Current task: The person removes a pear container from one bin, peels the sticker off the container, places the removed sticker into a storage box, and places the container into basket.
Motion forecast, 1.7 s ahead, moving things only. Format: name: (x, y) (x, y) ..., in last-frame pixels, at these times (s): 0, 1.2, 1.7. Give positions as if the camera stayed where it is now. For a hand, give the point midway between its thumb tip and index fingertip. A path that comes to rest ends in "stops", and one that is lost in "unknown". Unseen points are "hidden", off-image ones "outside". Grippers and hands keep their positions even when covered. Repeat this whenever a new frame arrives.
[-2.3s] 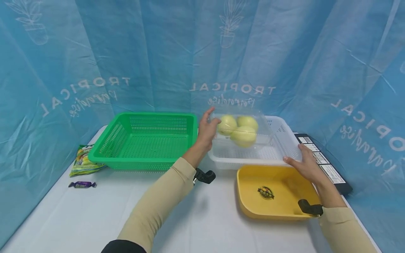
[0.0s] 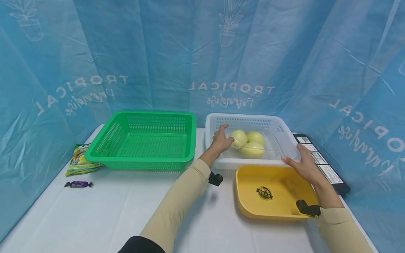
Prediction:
left hand: (225, 130) (222, 132) (215, 138)

